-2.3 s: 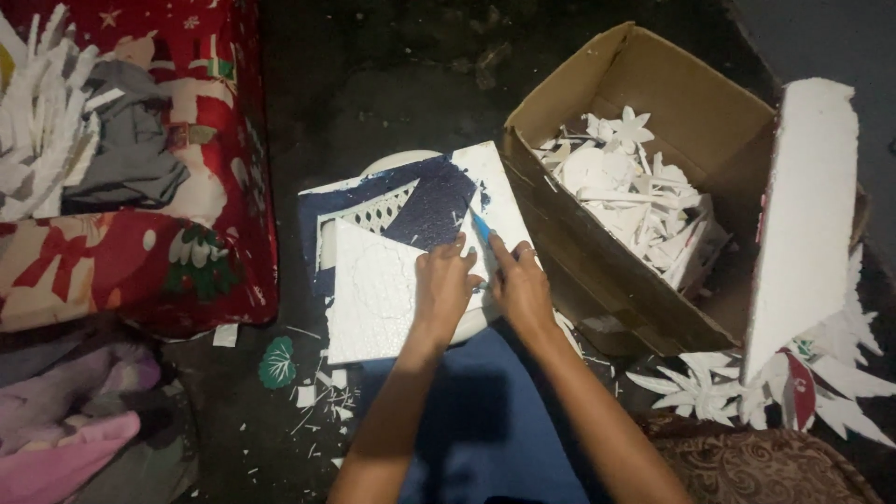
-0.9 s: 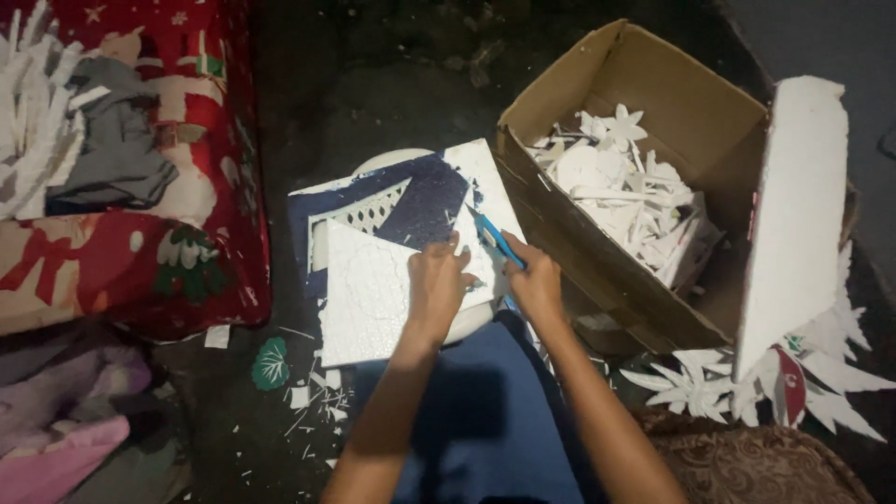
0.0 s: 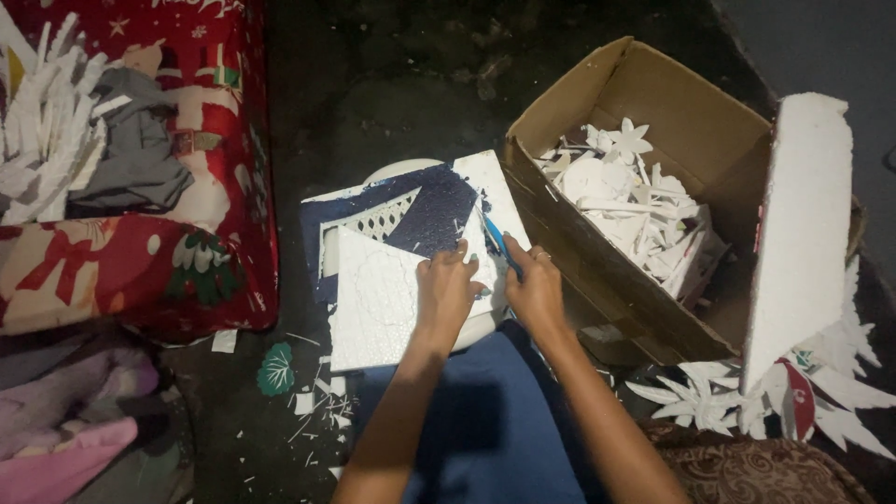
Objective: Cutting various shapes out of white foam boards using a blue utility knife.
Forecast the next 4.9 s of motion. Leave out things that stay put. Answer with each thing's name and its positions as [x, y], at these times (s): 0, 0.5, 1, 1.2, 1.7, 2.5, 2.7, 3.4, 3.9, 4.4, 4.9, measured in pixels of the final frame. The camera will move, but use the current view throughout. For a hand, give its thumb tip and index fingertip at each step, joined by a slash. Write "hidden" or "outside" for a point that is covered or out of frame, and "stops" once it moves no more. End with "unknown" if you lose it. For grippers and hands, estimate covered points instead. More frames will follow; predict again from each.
blue utility knife: [500, 241] [490, 235] [503, 233] [503, 235] [506, 238] [516, 235] [518, 241] [517, 237] [524, 231] [518, 234] [539, 233]
left hand: [483, 290]/[478, 264] [481, 288]/[478, 262] [483, 290]/[479, 263] [483, 290]/[478, 263] [485, 290]/[479, 263] [482, 291]/[479, 264] [481, 290]/[477, 263] [488, 290]/[482, 262] [489, 290]/[482, 262] [487, 288]/[481, 261] [480, 271]/[470, 254]
right hand: [511, 272]/[506, 241] [504, 273]/[497, 241] [516, 264]/[512, 232] [517, 262]/[513, 232] [517, 266]/[515, 238] [525, 261]/[524, 228] [527, 267]/[526, 234] [532, 268]/[527, 238] [537, 263]/[535, 234] [532, 262]/[527, 230] [544, 261]/[548, 232]

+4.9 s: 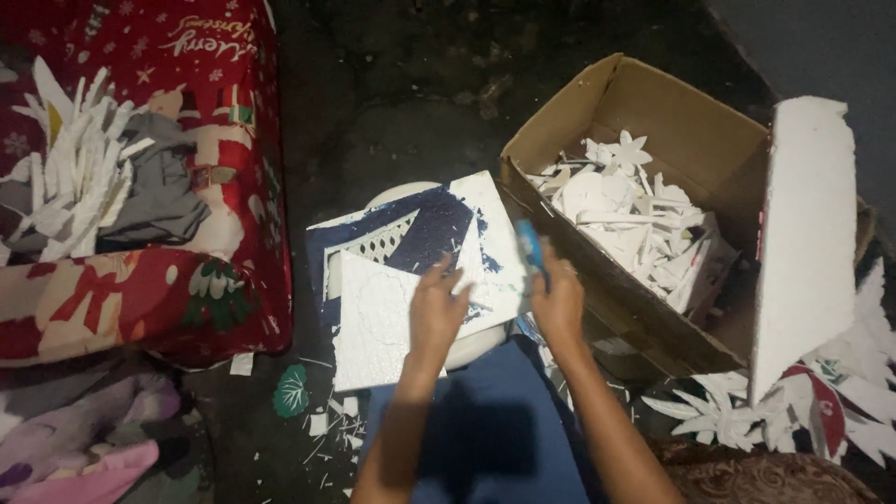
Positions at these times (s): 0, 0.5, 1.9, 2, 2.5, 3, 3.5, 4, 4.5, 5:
blue utility knife: [531, 249] [572, 288] [704, 269] [698, 277] [745, 273] [617, 340] [614, 341] [642, 348] [663, 359] [680, 365]
pointed white foam leaf: [472, 263] [473, 257] [607, 366] [608, 367] [614, 377] [571, 327] [570, 339] [603, 343] [624, 350] [641, 350]
white foam sheet with traced outline: [377, 322] [377, 322] [377, 322] [377, 322] [377, 322] [377, 322] [379, 309] [419, 281] [396, 277] [416, 250]
navy-painted foam board with cutout: [421, 256] [421, 256] [421, 256] [421, 256] [421, 256] [421, 256] [421, 256] [434, 232] [437, 241] [454, 221]
left hand: [472, 289]/[462, 273] [488, 279]/[457, 248] [601, 403]/[600, 345] [600, 405]/[599, 346] [601, 417]/[600, 358] [579, 355]/[554, 312] [346, 366]/[304, 354] [376, 336]/[369, 315] [375, 321]/[346, 323] [395, 290]/[393, 290]
right hand: [537, 277]/[540, 248] [547, 318]/[553, 302] [661, 305]/[657, 290] [656, 313]/[652, 301] [695, 292]/[699, 284] [578, 371]/[585, 360] [586, 374]/[586, 359] [615, 377]/[616, 366] [633, 385]/[635, 373] [647, 388]/[648, 376]

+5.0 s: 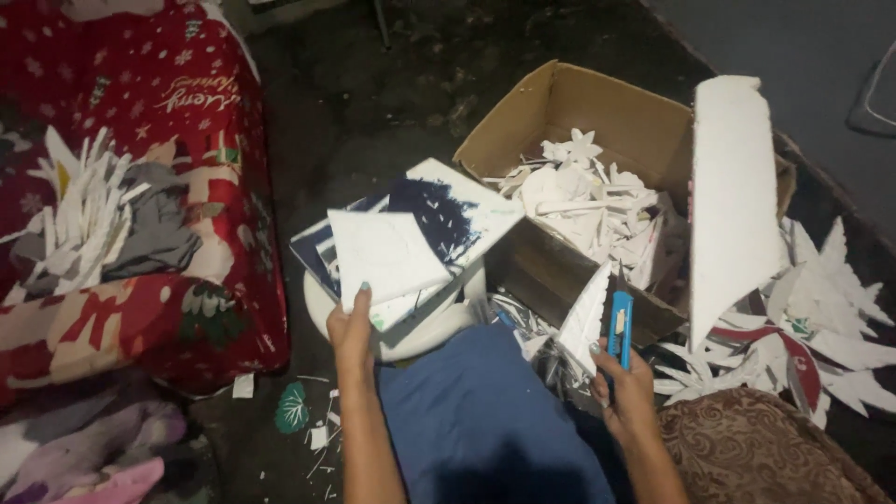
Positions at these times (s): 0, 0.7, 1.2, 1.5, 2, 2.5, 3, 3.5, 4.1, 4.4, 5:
blue utility knife: [620, 328] [634, 335] [635, 335] [643, 335] [646, 336] [628, 330] [421, 260] stops
pointed white foam leaf: [585, 319] [604, 322] [605, 320] [610, 322] [613, 325] [593, 323] [393, 275] [387, 281] stops
white foam sheet with traced outline: [384, 258] [550, 127] hidden hidden hidden [314, 253] [326, 316] [327, 309] [320, 305] stops
navy-painted foam board with cutout: [413, 228] [544, 104] [567, 111] [519, 173] [525, 156] [336, 200] [361, 271] stops
left hand: [363, 291]/[366, 294] [517, 171]/[502, 159] [500, 175]/[514, 141] [471, 224]/[490, 199] [479, 240]/[494, 217] [317, 310]/[315, 306] [298, 361]/[269, 359] [380, 318]/[364, 288] [393, 314]/[369, 288] [391, 316]/[368, 291] [391, 305]/[370, 278]
right hand: [598, 355]/[601, 345] [612, 357]/[614, 347] [612, 356]/[613, 345] [620, 359]/[622, 348] [622, 358]/[623, 349] [605, 355]/[609, 346] [427, 288]/[427, 279] [477, 239]/[478, 222] [566, 169]/[577, 146] [490, 204]/[492, 168] [552, 213]/[555, 200]

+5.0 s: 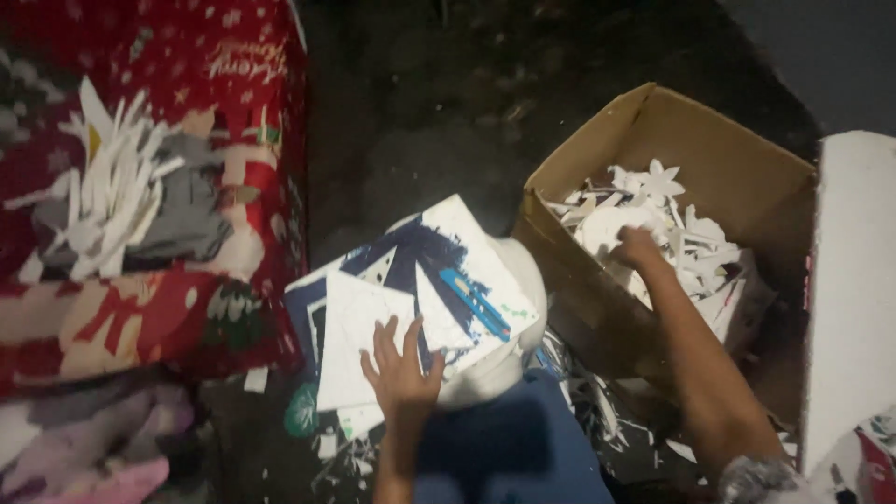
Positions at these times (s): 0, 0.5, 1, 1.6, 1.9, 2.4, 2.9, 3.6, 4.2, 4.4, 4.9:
blue utility knife: [473, 301] [454, 286] [583, 233] [544, 216] [559, 210] [495, 296] [552, 374] [572, 370] [582, 366] [588, 369] [594, 361]
pointed white foam leaf: [438, 316] [438, 316] [438, 316] [438, 316] [438, 316] [438, 316] [448, 312] [193, 289] outside stops
white foam sheet with traced outline: [361, 336] [361, 336] [361, 336] [361, 336] [361, 336] [361, 336] [361, 336] [361, 336] [361, 336] [381, 328] [413, 307]
navy-painted foam board with cutout: [412, 293] [412, 293] [412, 293] [412, 293] [412, 293] [412, 293] [412, 293] [412, 293] [412, 293] [424, 292] [451, 280]
left hand: [439, 356]/[420, 323] [430, 359]/[412, 327] [422, 363]/[405, 329] [421, 360]/[403, 328] [421, 360]/[404, 329] [434, 359]/[420, 330] [467, 344]/[428, 310] [149, 292]/[170, 306] [321, 350]/[308, 330] [355, 373]/[325, 352] [379, 351]/[371, 326]
right hand: [616, 255]/[621, 239] [472, 317]/[466, 280] [584, 257]/[587, 233] [554, 227]/[562, 227] [574, 230]/[571, 220] [485, 333]/[490, 312] [524, 410]/[531, 391] [541, 402]/[549, 376] [548, 391]/[556, 372] [553, 393]/[560, 372] [566, 398]/[568, 367]

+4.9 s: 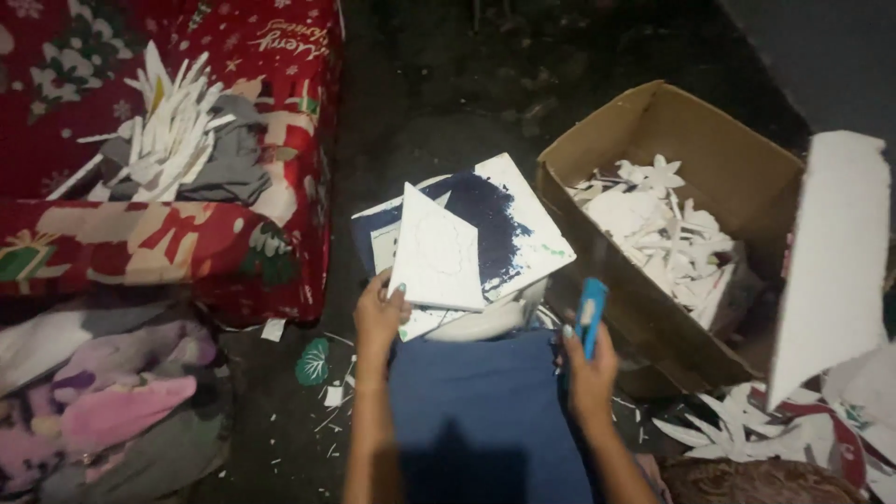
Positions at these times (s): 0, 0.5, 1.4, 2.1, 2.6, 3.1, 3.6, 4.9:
blue utility knife: [589, 315] [522, 266] [506, 243] [502, 240] [496, 237] [500, 243] [505, 244] [523, 274]
white foam sheet with traced outline: [437, 253] [447, 260] [456, 247] stops
left hand: [400, 293]/[394, 273] [415, 287]/[397, 268] [466, 248]/[444, 224] stops
right hand: [565, 336]/[568, 313] [530, 296]/[529, 258] [518, 264]/[514, 235] [515, 258]/[508, 234] [505, 257]/[501, 237] [512, 262]/[511, 250] [514, 260]/[510, 243] [535, 299]/[527, 277]

